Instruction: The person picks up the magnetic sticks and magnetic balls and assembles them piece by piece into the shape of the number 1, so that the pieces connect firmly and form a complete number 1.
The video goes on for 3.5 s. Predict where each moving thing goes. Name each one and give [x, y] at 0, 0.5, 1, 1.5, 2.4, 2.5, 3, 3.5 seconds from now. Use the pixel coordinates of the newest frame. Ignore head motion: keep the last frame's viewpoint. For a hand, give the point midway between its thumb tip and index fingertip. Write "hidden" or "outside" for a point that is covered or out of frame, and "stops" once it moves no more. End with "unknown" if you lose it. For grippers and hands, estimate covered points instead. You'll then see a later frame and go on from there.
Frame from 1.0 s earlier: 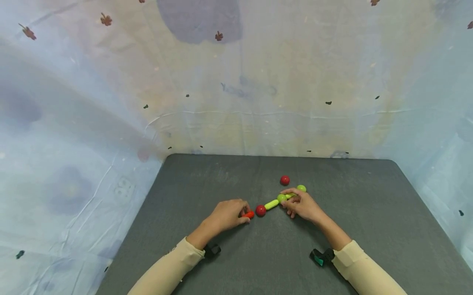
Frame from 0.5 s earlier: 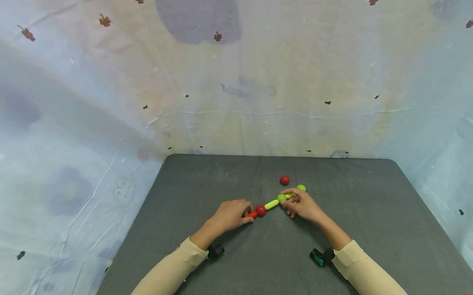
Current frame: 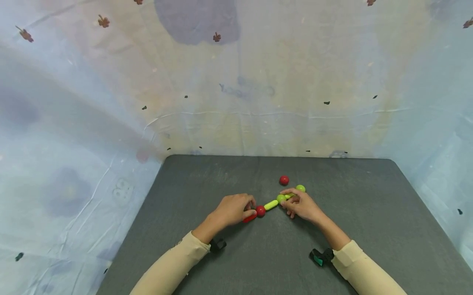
red magnetic ball: [284, 180] [284, 180] [284, 180] [284, 180] [284, 180] [284, 180] [280, 181] [266, 180]
left hand: [253, 212] [259, 200] [264, 189] [268, 179] [282, 180] [283, 181] [278, 182] [266, 181]

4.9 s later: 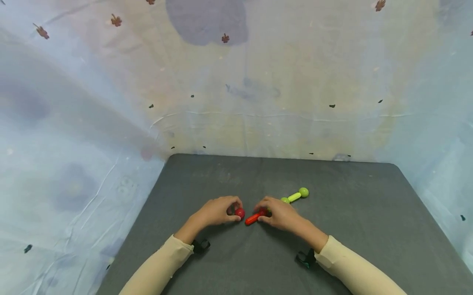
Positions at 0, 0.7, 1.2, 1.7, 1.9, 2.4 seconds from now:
red magnetic stick: hidden [252, 218] [253, 218] [257, 223] [259, 226] [266, 227]
red magnetic ball: hidden [241, 224] [241, 224] [246, 232] [250, 236] [261, 240]

